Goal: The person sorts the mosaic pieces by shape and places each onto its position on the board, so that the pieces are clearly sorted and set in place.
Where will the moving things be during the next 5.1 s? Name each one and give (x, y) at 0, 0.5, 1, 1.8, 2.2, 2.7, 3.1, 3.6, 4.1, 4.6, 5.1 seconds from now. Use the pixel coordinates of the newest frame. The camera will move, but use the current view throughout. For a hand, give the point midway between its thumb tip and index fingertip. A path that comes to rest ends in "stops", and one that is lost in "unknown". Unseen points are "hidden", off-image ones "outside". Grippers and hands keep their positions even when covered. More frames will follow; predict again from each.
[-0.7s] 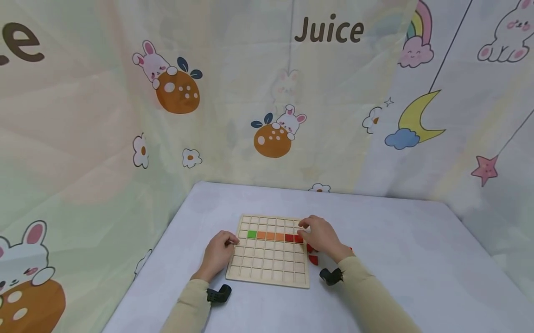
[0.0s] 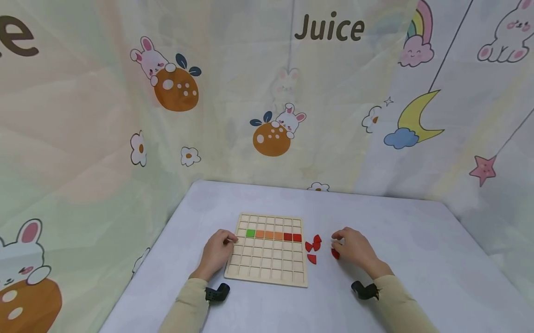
red square tile: hidden (338, 246) (338, 244) (301, 228) (274, 227) (253, 229) (244, 231) stops
right hand: (335, 244) (344, 251) (340, 249) (302, 233) (275, 231) (255, 232) (246, 233) (243, 233) (243, 233) (264, 232) (298, 238)

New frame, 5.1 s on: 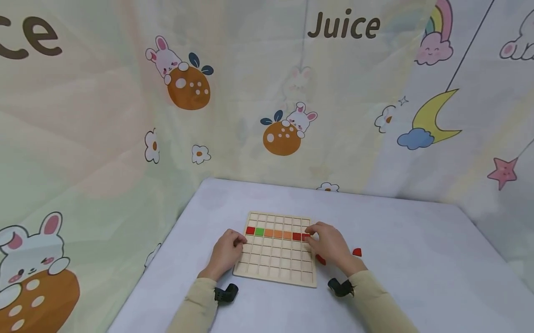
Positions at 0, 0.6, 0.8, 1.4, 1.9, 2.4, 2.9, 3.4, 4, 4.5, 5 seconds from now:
red quarter-circle tile: (326, 239) (326, 239) (327, 238) (327, 240) (327, 240) (319, 239) (310, 244) stops
right hand: (307, 239) (327, 241) (330, 242) (330, 239) (333, 242) (323, 240) (313, 246) (310, 247) (313, 247) (330, 247) (328, 249)

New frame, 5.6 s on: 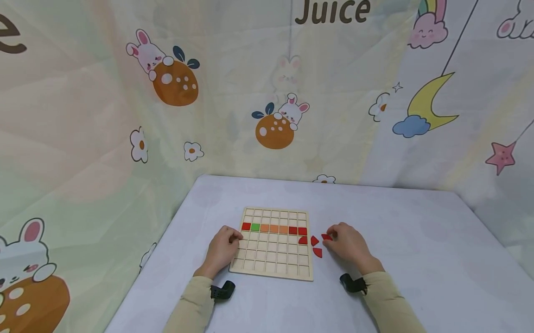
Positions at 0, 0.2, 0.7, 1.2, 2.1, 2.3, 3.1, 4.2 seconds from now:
red quarter-circle tile: (326, 237) (327, 236) (318, 234) (306, 235) (294, 239) stops
right hand: (328, 241) (329, 241) (320, 236) (307, 237) (297, 242) (296, 242) (317, 236) (322, 243)

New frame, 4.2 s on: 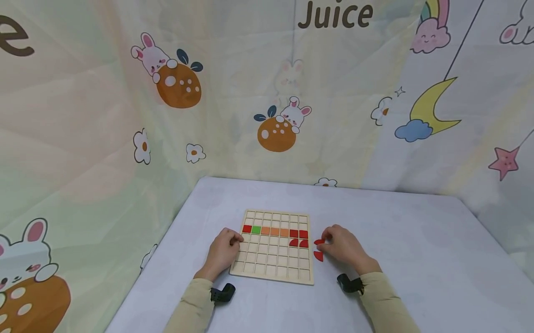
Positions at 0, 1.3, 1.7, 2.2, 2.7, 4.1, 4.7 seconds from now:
red quarter-circle tile: (319, 241) (306, 237) (294, 239) (286, 240) stops
right hand: (322, 246) (308, 240) (295, 242) (288, 242) (286, 243) (317, 247) (319, 258)

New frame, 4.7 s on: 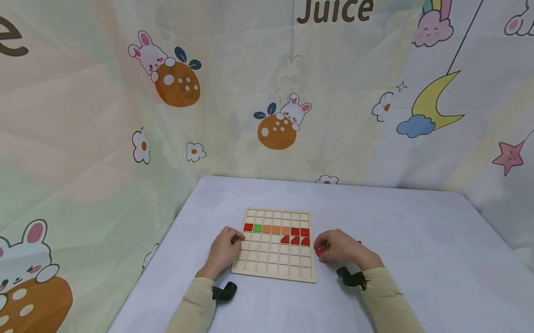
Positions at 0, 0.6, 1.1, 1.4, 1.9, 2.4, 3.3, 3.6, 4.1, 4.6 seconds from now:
red quarter-circle tile: (320, 252) (321, 245) (322, 246) (320, 243) (312, 238) (293, 238) (276, 237) stops
right hand: (320, 256) (321, 248) (325, 249) (323, 247) (315, 242) (296, 240) (278, 240) (277, 241) (286, 240) (321, 239)

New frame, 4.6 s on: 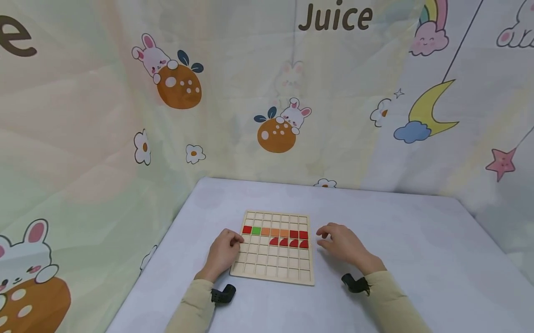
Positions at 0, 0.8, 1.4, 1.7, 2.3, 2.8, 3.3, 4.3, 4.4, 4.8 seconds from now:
red quarter-circle tile: (354, 249) (354, 249) (355, 248) (354, 245) (325, 236) (294, 233) (272, 238) (265, 240) stops
right hand: (320, 242) (354, 247) (360, 252) (359, 249) (328, 240) (295, 236) (274, 240) (275, 242) (281, 242) (308, 242)

